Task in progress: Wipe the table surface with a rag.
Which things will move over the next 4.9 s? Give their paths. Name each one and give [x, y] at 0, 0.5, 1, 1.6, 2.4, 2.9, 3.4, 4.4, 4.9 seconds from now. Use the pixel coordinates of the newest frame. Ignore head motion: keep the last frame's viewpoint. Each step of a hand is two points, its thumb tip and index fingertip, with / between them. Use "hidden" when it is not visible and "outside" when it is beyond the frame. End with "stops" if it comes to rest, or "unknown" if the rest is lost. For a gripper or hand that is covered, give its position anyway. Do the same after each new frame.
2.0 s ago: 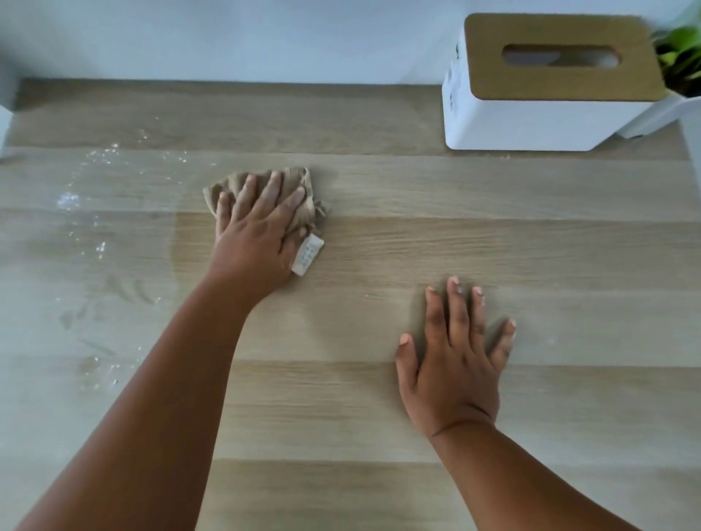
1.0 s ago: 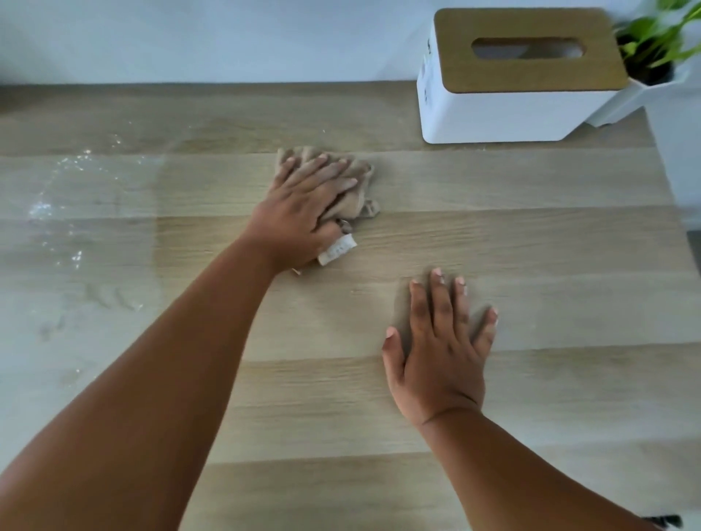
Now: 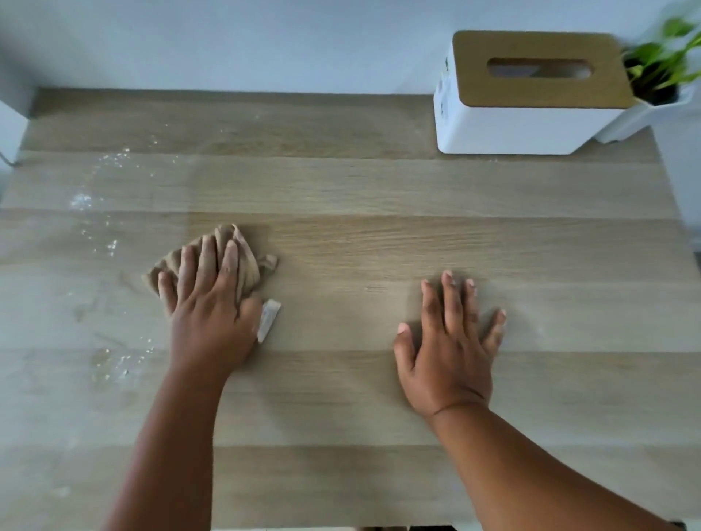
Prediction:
beige rag with white tag: [214, 276] [310, 294] [297, 208] [262, 274] [266, 425] [81, 460] [37, 477] outside outside
left hand: [248, 301]/[228, 247] [335, 328]/[338, 273] [335, 227]/[315, 182] [294, 300]/[286, 245] [306, 455]/[296, 392] [147, 445]/[90, 404] [82, 485]/[69, 428] outside [20, 457]/[9, 401]
right hand: [408, 327]/[432, 284] [409, 326]/[433, 284] [406, 330]/[432, 286] [407, 332]/[431, 287] [415, 341]/[429, 294] [282, 354]/[289, 305] [259, 337]/[286, 293] stops

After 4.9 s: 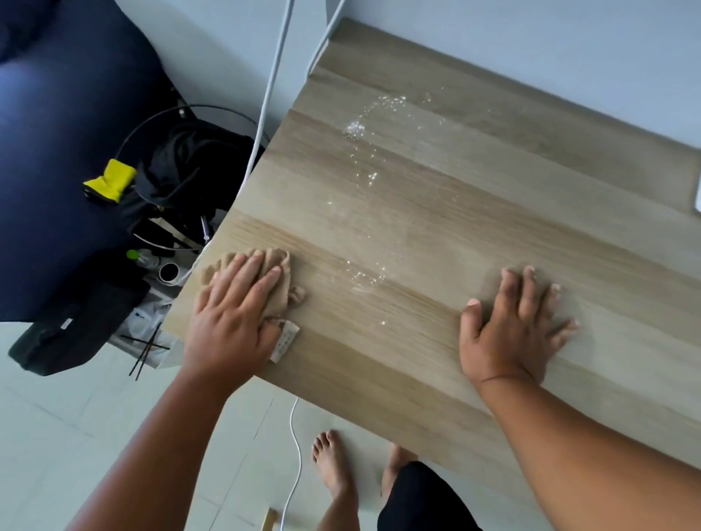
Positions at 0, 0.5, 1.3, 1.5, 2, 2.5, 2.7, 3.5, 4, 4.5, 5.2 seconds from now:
beige rag with white tag: [248, 293] [369, 301] [364, 339] [313, 311] [353, 340] [317, 207] [375, 261] [320, 189] [381, 311] [343, 211] [368, 248]
left hand: [274, 317]/[271, 269] [400, 338]/[406, 279] [394, 377]/[399, 319] [352, 337]/[340, 287] [379, 369]/[385, 321] [351, 221]/[345, 182] [402, 287]/[407, 245] [354, 206]/[346, 165] [415, 342]/[415, 292] [375, 229]/[370, 190] [387, 277]/[399, 237]

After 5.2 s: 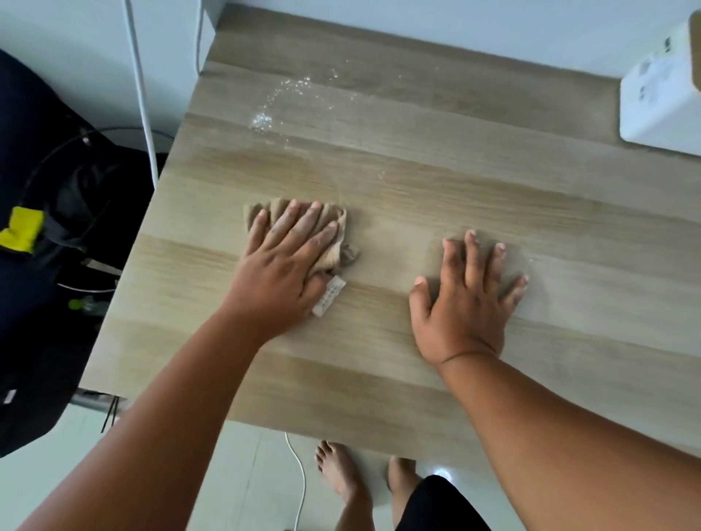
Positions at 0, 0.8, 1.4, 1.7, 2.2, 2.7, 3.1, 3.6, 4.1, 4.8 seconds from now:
beige rag with white tag: [297, 247] [336, 245] [218, 149] [298, 202] [235, 196] [332, 238] [289, 188] [269, 272] [336, 193] [364, 260]
left hand: [323, 273]/[329, 228] [363, 269]/[368, 225] [252, 163]/[237, 119] [325, 229]/[330, 182] [264, 224]/[267, 174] [348, 275]/[361, 225] [321, 217]/[321, 168] [304, 298]/[305, 249] [375, 220]/[367, 171] [310, 257]/[288, 208]

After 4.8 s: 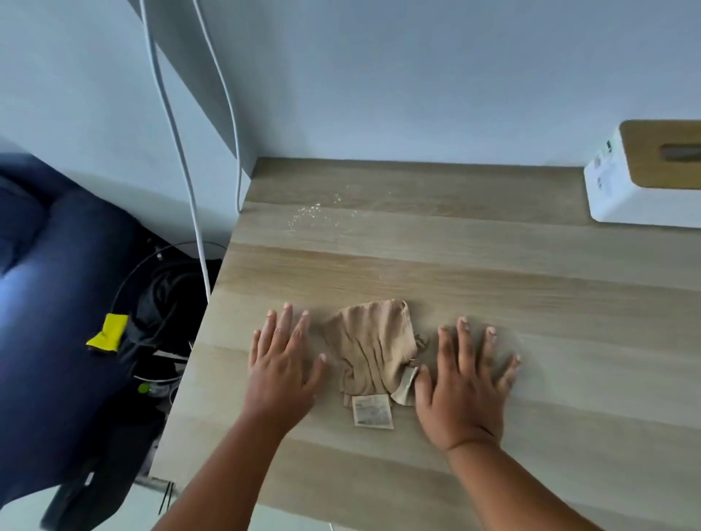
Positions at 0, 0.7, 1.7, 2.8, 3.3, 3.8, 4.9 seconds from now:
beige rag with white tag: [372, 350] [372, 350] [418, 263] [370, 283] [434, 281] [400, 244] [374, 266]
left hand: [322, 355]/[305, 313] [292, 340]/[264, 306] stops
right hand: [425, 370]/[445, 338] [405, 341]/[415, 309] [375, 258]/[397, 234] [325, 305]/[342, 258] [399, 289]/[409, 255] [366, 249]/[374, 219] [350, 280]/[346, 252]

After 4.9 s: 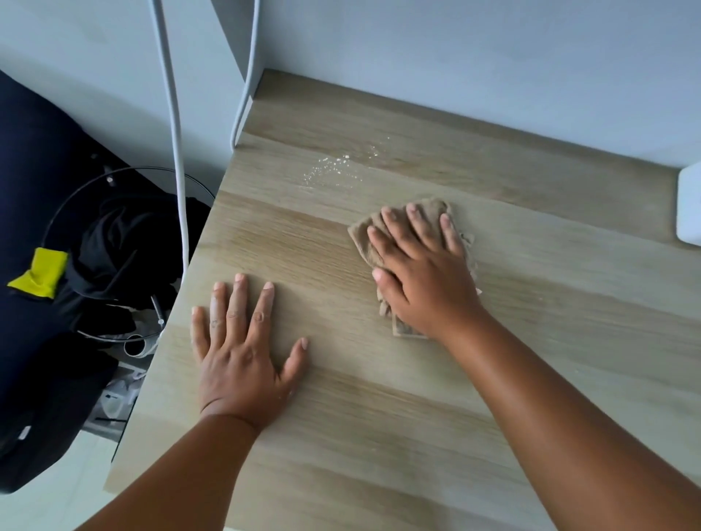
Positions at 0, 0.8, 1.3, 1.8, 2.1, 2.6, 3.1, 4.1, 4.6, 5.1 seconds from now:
beige rag with white tag: [413, 255] [467, 199] [478, 264] [391, 185] [416, 240] [396, 173] [437, 266] [467, 287] [380, 268] [424, 224]
right hand: [381, 269]/[378, 230] [423, 206]/[439, 174] [444, 273]/[460, 233] [343, 196]/[365, 155] [395, 253]/[393, 213] [365, 181]/[373, 145] [415, 280]/[412, 237] [435, 296]/[442, 255] [347, 278]/[351, 236] [387, 234]/[402, 195]

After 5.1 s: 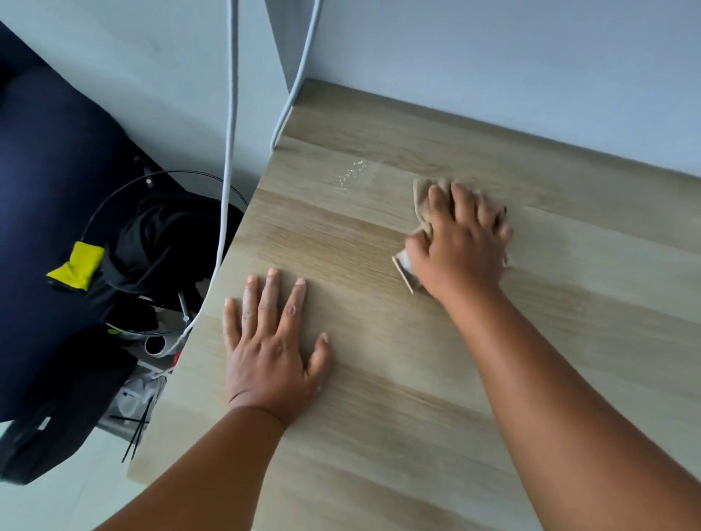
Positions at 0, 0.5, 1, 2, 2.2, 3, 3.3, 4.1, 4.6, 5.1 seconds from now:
beige rag with white tag: [457, 227] [371, 248] [379, 192] [323, 168] [345, 218] [364, 207] [489, 219] [510, 282] [484, 252] [444, 291]
right hand: [420, 236]/[434, 199] [356, 274]/[345, 231] [344, 204]/[352, 167] [287, 179]/[294, 142] [330, 239]/[323, 198] [342, 231]/[339, 196] [460, 228]/[469, 192] [479, 290]/[489, 247] [442, 253]/[467, 218] [401, 319]/[423, 267]

